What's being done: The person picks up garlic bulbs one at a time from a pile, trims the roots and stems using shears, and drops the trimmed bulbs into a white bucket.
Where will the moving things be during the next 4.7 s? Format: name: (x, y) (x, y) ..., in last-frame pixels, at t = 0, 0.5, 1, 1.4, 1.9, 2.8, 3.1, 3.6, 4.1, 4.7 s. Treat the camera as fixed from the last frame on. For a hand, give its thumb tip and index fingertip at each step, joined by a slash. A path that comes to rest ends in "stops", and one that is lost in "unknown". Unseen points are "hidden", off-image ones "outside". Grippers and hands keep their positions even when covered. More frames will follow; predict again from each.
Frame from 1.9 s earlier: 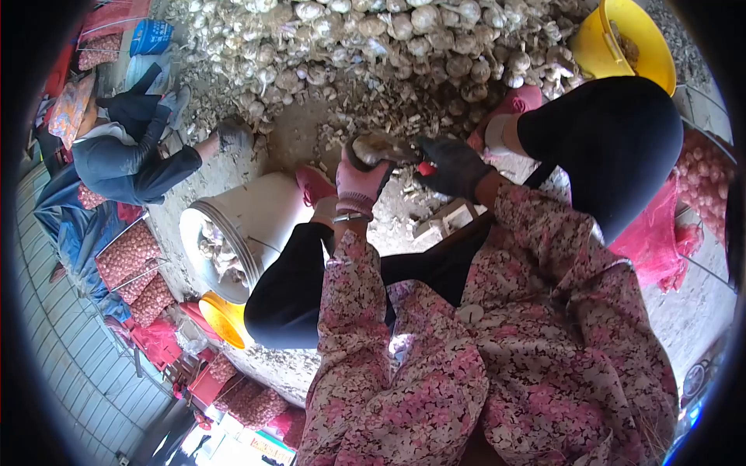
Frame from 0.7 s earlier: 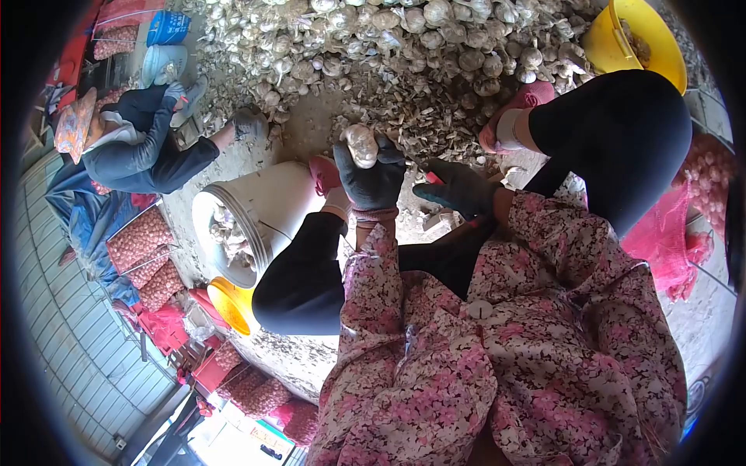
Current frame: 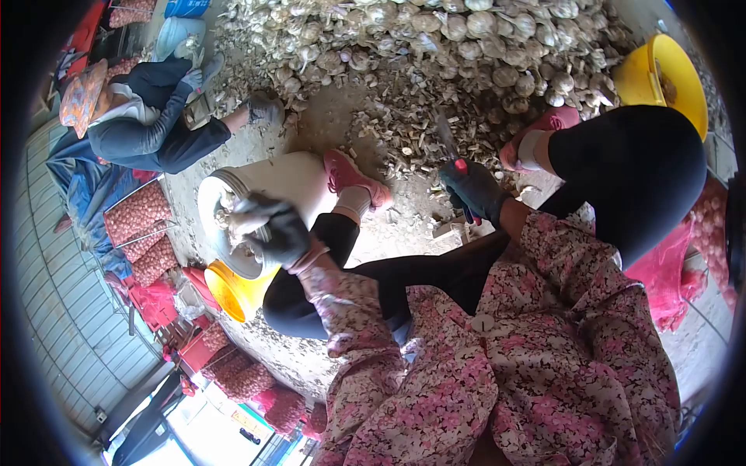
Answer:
shears with red and blue handles: (455, 155) (465, 136) (456, 117) (455, 143) (467, 133) (463, 126) (459, 132) (442, 152) (450, 140) (462, 137)
small garlic bulb: hidden (349, 74) (398, 82) (413, 124) (385, 127) hidden hidden hidden hidden hidden
small purplish garlic bulb: hidden hidden hidden hidden hidden (358, 56) (361, 78) (396, 127) (389, 117) hidden
left hand: (247, 227)/(243, 206) (363, 77)/(362, 79) (406, 88)/(400, 79) (416, 132)/(410, 119) (370, 133)/(385, 122) (344, 57)/(352, 54) (352, 83)/(358, 76) (378, 136)/(402, 125) (392, 118)/(396, 110) (379, 92)/(369, 89)
right hand: (440, 173)/(447, 182) (448, 144)/(450, 150) (450, 128)/(460, 110) (459, 159)/(464, 130) (449, 147)/(453, 158) (447, 134)/(454, 142) (444, 142)/(452, 142) (434, 168)/(441, 160) (437, 156)/(444, 154) (445, 151)/(453, 150)

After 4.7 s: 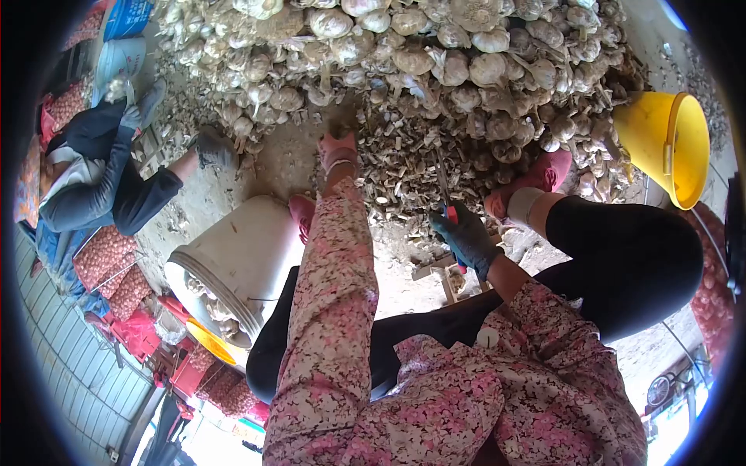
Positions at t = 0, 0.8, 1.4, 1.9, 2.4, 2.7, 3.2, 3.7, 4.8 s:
shears with red and blue handles: (449, 203) (460, 197) (434, 245) (419, 259) (438, 233) (442, 206) (450, 190) (445, 193) (432, 270)
small garlic bulb: hidden (370, 94) (367, 244) (361, 264) (197, 351) hidden hidden hidden hidden
brownish garlic bulb: hidden hidden hidden hidden hidden hidden hidden (319, 101) (384, 253)
left hand: (346, 129)/(334, 124) (380, 96)/(371, 97) (395, 252)/(368, 230) (370, 272)/(353, 258) (199, 332)/(185, 332) (244, 238)/(226, 223) (380, 96)/(367, 89) (331, 102)/(311, 100) (394, 265)/(369, 234)
right hand: (431, 223)/(438, 216) (443, 211)/(448, 208) (447, 263)/(455, 230) (427, 270)/(434, 258) (421, 244)/(422, 249) (430, 225)/(421, 226) (433, 210)/(439, 204) (431, 216)/(440, 207) (437, 291)/(443, 267)

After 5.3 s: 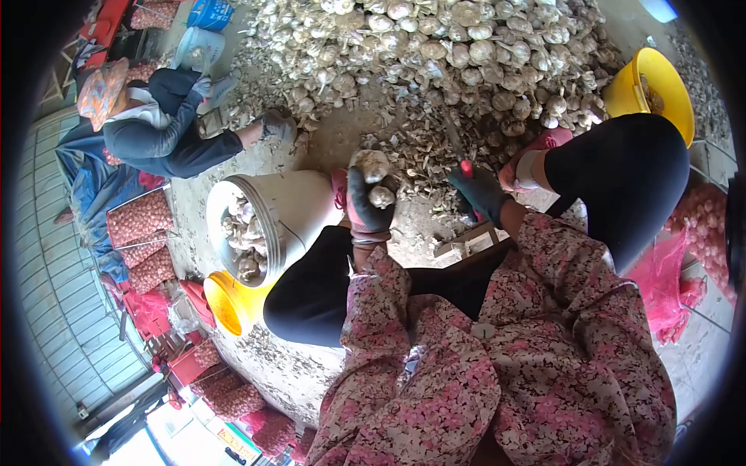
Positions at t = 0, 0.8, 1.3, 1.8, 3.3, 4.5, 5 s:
shears with red and blue handles: (463, 158) (444, 145) (441, 131) (439, 143) (474, 130) (447, 167) (447, 178)
garlic bulb: hidden hidden (320, 81) (390, 134) hidden hidden hidden
white garlic bulb: hidden hidden hidden hidden hidden (405, 155) (406, 172)
left hand: (351, 174)/(368, 157) (280, 136)/(264, 127) (329, 81)/(320, 81) (394, 143)/(387, 128) (349, 125)/(340, 115) (420, 172)/(396, 140) (422, 180)/(400, 162)
right hand: (447, 180)/(455, 186) (433, 157)/(434, 161) (437, 143)/(440, 142) (448, 159)/(459, 119) (462, 153)/(461, 157) (465, 193)/(470, 148) (463, 194)/(464, 178)

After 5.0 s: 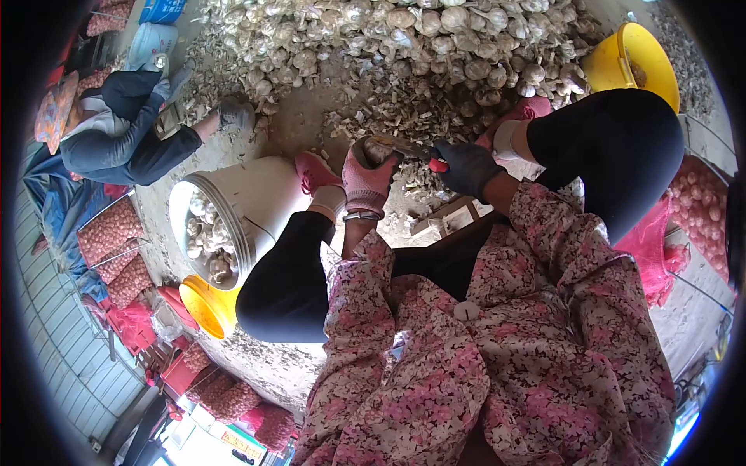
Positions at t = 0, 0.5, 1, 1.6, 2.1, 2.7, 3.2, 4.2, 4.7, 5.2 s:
shears with red and blue handles: (422, 154) (432, 164) (435, 128) (450, 93) (438, 124) (423, 138) (427, 147) (434, 142) (441, 128) (422, 136)
white garlic bulb: (377, 150) (365, 132) (346, 126) (369, 39) (384, 140) hidden hidden hidden hidden hidden
garlic bulb: hidden hidden hidden (356, 14) (380, 103) (366, 130) (388, 140) (188, 188) hidden hidden
left hand: (394, 158)/(369, 140) (347, 153)/(364, 132) (324, 116)/(345, 106) (369, 7)/(366, 21) (333, 120)/(364, 109) (380, 143)/(352, 121) (410, 155)/(383, 131) (201, 171)/(173, 172) (388, 119)/(375, 98) (402, 134)/(368, 111)
right hand: (441, 170)/(440, 152) (429, 187)/(431, 163) (426, 156)/(433, 162) (444, 105)/(457, 91) (437, 145)/(447, 132) (432, 155)/(439, 116) (441, 160)/(441, 133) (424, 157)/(432, 161) (434, 139)/(441, 131) (433, 158)/(441, 122)

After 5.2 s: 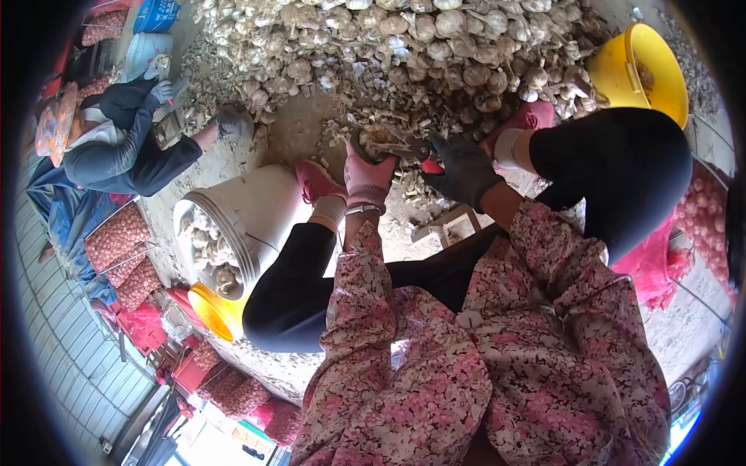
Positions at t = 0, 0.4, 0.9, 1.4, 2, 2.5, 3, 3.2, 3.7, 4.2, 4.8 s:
shears with red and blue handles: (417, 153) (423, 174) (439, 170) (428, 176) (428, 143) (450, 134) (451, 139) (425, 151) (419, 176) (434, 165) (436, 165)
brownish garlic bulb: (374, 141) (384, 173) (385, 151) (391, 176) (185, 225) hidden hidden hidden hidden hidden hidden
garlic bulb: hidden hidden hidden hidden hidden hidden (334, 89) (362, 129) (378, 169) (351, 159) (312, 189)
left hand: (397, 151)/(362, 127) (407, 175)/(371, 152) (392, 162)/(385, 141) (380, 182)/(387, 163) (213, 225)/(178, 228) (303, 34)/(301, 19) (345, 101)/(337, 85) (384, 140)/(350, 112) (400, 180)/(368, 155) (364, 170)/(363, 148) (319, 201)/(301, 185)
right hand: (428, 175)/(437, 136) (433, 192)/(439, 164) (442, 174)/(449, 170) (425, 199)/(431, 188) (412, 154)/(418, 163) (435, 138)/(443, 156) (443, 151)/(455, 130) (434, 170)/(447, 123) (432, 192)/(435, 171) (425, 185)/(433, 168) (421, 182)/(430, 194)

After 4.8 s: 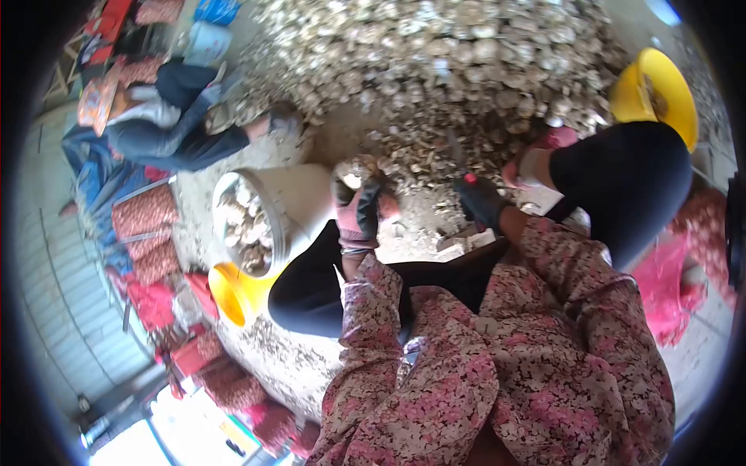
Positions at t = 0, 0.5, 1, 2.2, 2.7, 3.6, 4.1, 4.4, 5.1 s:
shears with red and blue handles: (466, 171) (458, 165) (456, 166) (460, 183) (473, 156) (459, 165) (458, 181) (458, 166) (467, 153)
garlic bulb: (372, 155) (372, 155) (384, 147) (388, 150) (426, 98) (412, 171) (420, 197) (282, 223) hidden
garlic bulb: hidden hidden hidden hidden (417, 86) (392, 146) (406, 166) (259, 210) hidden
left hand: (362, 184)/(348, 168) (289, 168)/(278, 163) (393, 150)/(388, 148) (379, 152)/(396, 138) (419, 80)/(424, 83) (394, 156)/(406, 146) (401, 169)/(412, 166) (261, 212)/(266, 211) (401, 96)/(395, 110)
right hand: (451, 185)/(459, 197) (442, 171)/(447, 183) (447, 176)/(458, 170) (454, 193)/(464, 191) (459, 164)/(467, 171) (448, 184)/(454, 159) (456, 192)/(462, 178) (451, 181)/(460, 187) (454, 160)/(463, 167)

